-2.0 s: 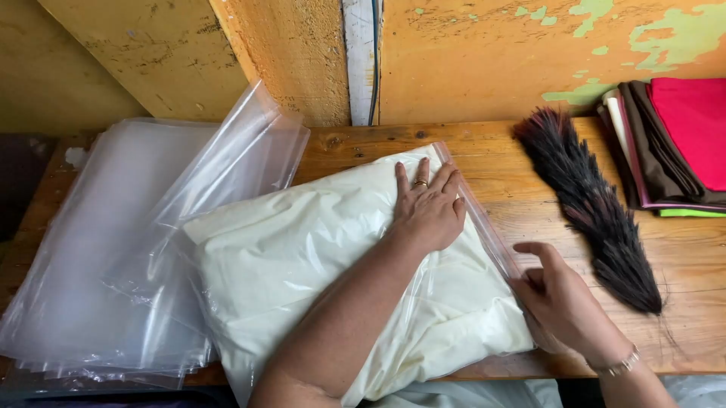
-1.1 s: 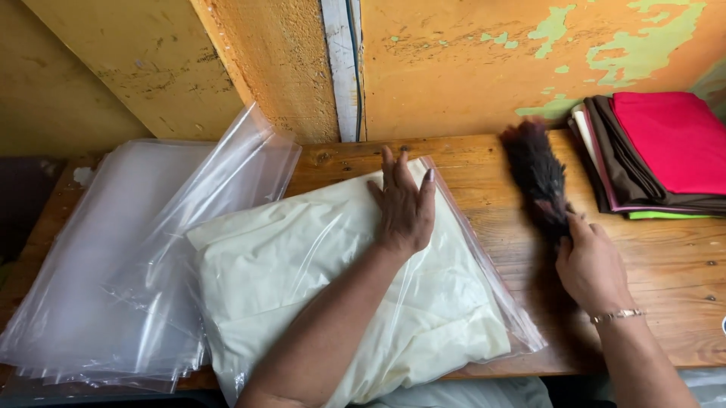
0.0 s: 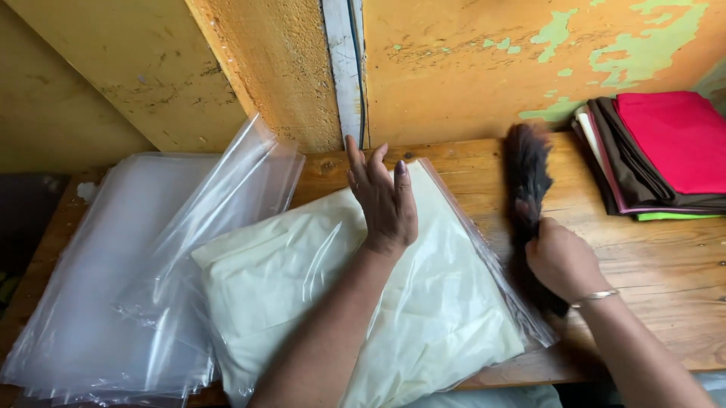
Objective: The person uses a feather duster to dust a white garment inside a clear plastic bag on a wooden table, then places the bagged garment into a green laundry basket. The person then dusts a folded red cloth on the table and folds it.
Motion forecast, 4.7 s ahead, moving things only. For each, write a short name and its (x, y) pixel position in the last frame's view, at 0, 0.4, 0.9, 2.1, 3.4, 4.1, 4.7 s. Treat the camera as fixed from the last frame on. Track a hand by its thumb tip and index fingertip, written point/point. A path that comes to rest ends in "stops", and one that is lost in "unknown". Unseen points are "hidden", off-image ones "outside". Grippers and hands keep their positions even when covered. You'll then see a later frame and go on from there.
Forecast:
white garment in clear plastic bag: (361, 292) (353, 304) (438, 255) (437, 243) (428, 253) (446, 243) (441, 243)
black feather duster: (529, 215) (461, 244) (569, 198) (493, 228) (521, 210) (403, 262) (399, 263)
left hand: (399, 167)/(385, 146) (423, 169)/(409, 143) (491, 179)/(461, 162) (478, 325)/(459, 232) (459, 299)/(439, 218) (447, 274)/(416, 206) (442, 281)/(417, 209)
right hand: (539, 244)/(545, 244) (467, 271)/(482, 269) (574, 233)/(595, 225) (512, 268)/(522, 237) (534, 239)/(540, 239) (458, 336)/(441, 327) (460, 330)/(447, 324)

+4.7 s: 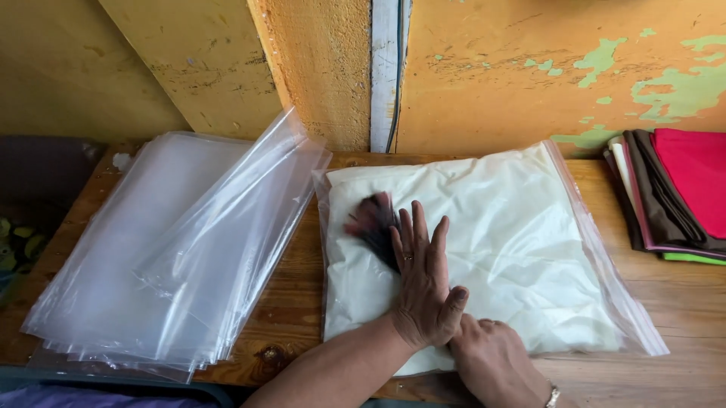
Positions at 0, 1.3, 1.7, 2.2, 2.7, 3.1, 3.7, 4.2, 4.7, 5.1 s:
white garment in clear plastic bag: (465, 254) (456, 260) (463, 256) (464, 262) (470, 266) stops
black feather duster: (414, 270) (574, 269) (480, 291) (504, 255) (542, 229) (472, 283) (487, 285) (441, 311) (579, 255) (533, 243)
left hand: (464, 292)/(444, 217) (494, 291)/(471, 242) (507, 325)/(497, 293) (452, 307)/(424, 252) (457, 314)/(431, 257) (463, 321)/(431, 266) (466, 329)/(447, 277) (457, 327)/(454, 267) (465, 322)/(449, 265) (465, 325)/(450, 268)
right hand: (467, 345)/(454, 337) (591, 304)/(595, 299) (523, 345)/(507, 303) (513, 303)/(518, 261) (560, 259)/(562, 251) (515, 329)/(496, 281) (514, 325)/(507, 293) (489, 361)/(473, 319) (589, 286)/(589, 269) (564, 277)/(549, 243)

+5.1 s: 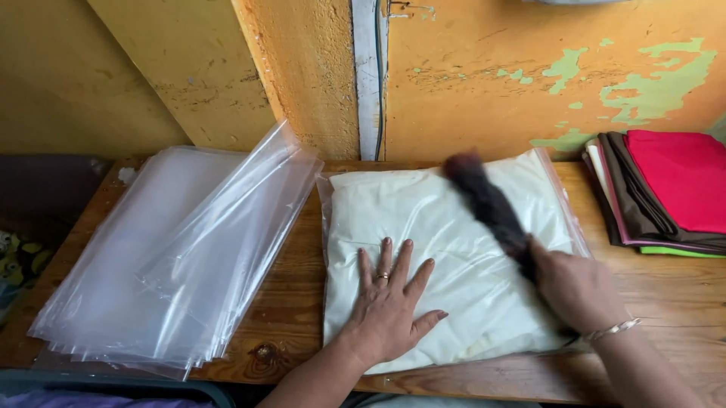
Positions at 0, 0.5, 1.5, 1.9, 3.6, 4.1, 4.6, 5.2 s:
white garment in clear plastic bag: (450, 258) (459, 263) (472, 279) (481, 279) (472, 214) (461, 234) (450, 245) (449, 239)
black feather duster: (514, 238) (429, 303) (497, 204) (536, 231) (621, 119) (650, 228) (452, 281) (441, 233)
left hand: (445, 313)/(430, 261) (446, 319)/(435, 269) (449, 328)/(438, 267) (440, 316)/(423, 261) (407, 181)/(412, 163) (390, 295)/(398, 286) (434, 247)/(400, 199) (449, 280)/(413, 225)
right hand: (543, 269)/(529, 238) (426, 376)/(430, 290) (515, 217)/(508, 205) (562, 253)/(548, 228) (609, 167)/(629, 148) (650, 271)/(624, 257) (482, 298)/(459, 265) (484, 255)/(460, 221)

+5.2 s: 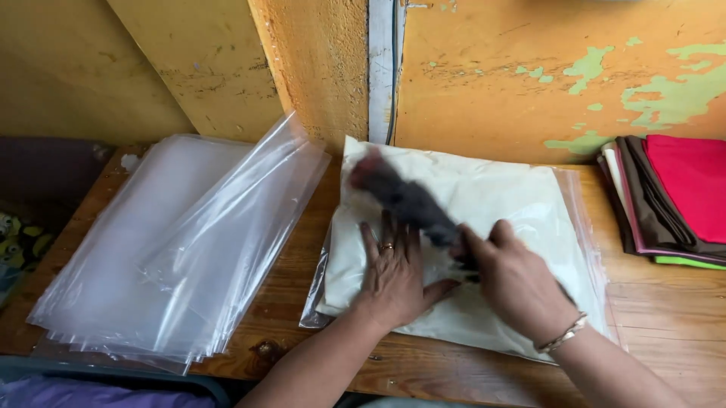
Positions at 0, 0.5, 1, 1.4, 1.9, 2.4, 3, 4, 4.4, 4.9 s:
white garment in clear plastic bag: (459, 243) (457, 251) (463, 245) (467, 246) (461, 244) (472, 270) (459, 271) (477, 280) (489, 279) (483, 280)
black feather duster: (451, 236) (572, 216) (524, 248) (488, 268) (560, 260) (435, 280) (468, 198) (530, 239) (479, 269) (506, 255)
left hand: (458, 285)/(422, 227) (455, 268)/(418, 220) (437, 264)/(412, 216) (447, 273)/(416, 211) (472, 309)/(438, 244) (476, 346)/(477, 301) (458, 334)/(449, 279) (459, 315)/(426, 259) (466, 285)/(438, 216) (469, 283)/(451, 233)
right hand: (495, 261)/(471, 224) (577, 239)/(582, 242) (544, 282)/(535, 255) (507, 312)/(505, 269) (569, 288)/(579, 285) (480, 286)/(439, 266) (482, 205)/(473, 192) (544, 269)/(546, 255) (499, 306)/(492, 265) (523, 285)/(518, 259)

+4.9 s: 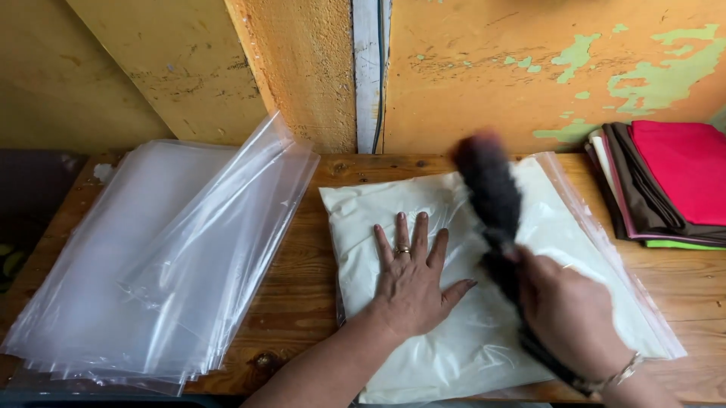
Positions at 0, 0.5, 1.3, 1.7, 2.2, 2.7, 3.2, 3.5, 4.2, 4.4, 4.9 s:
white garment in clear plastic bag: (485, 278) (475, 282) (469, 287) (485, 292) (494, 292) (472, 291) (469, 287) (482, 283) (466, 290) (464, 304) (470, 305)
black feather duster: (505, 249) (558, 250) (602, 261) (501, 263) (422, 300) (592, 250) (601, 260) (477, 270) (608, 268) (610, 302) (501, 294)
left hand: (471, 281)/(450, 231) (470, 283)/(444, 229) (462, 291)/(430, 219) (448, 307)/(419, 223) (445, 304)/(417, 219) (464, 290)/(438, 223) (474, 295)/(440, 244) (472, 299)/(435, 264) (459, 309)/(434, 255) (425, 313)/(433, 271) (529, 387)/(540, 328)
right hand: (524, 279)/(517, 253) (564, 269)/(566, 254) (597, 283)/(600, 271) (516, 290)/(509, 262) (459, 331)/(444, 305) (590, 267)/(591, 262) (601, 276)/(599, 275) (510, 298)/(503, 275) (600, 272)/(617, 274) (611, 313)/(624, 318) (543, 296)/(510, 277)

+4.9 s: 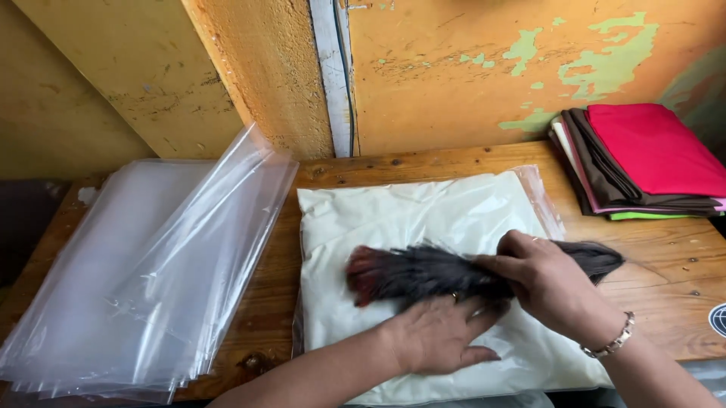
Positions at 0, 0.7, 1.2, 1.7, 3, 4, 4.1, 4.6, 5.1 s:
white garment in clear plastic bag: (440, 283) (440, 278) (436, 279) (446, 266) (432, 251) (437, 262) (439, 265) (442, 254) (444, 258)
black feather duster: (471, 272) (413, 287) (532, 196) (498, 243) (417, 255) (558, 214) (572, 213) (523, 215) (436, 222)
left hand: (498, 352)/(505, 298) (487, 346)/(495, 309) (473, 311)/(452, 268) (418, 245)/(410, 221) (393, 259)/(359, 186) (414, 239)/(391, 208) (412, 236)/(391, 208) (409, 235)/(386, 214) (424, 242)/(405, 203)
right hand: (508, 270)/(477, 255) (452, 274)/(411, 266) (548, 202)/(545, 197) (529, 253)/(519, 239) (439, 255)/(430, 245) (568, 230)/(571, 224) (582, 227)/(592, 228) (538, 232)/(544, 227) (453, 236)/(445, 217)

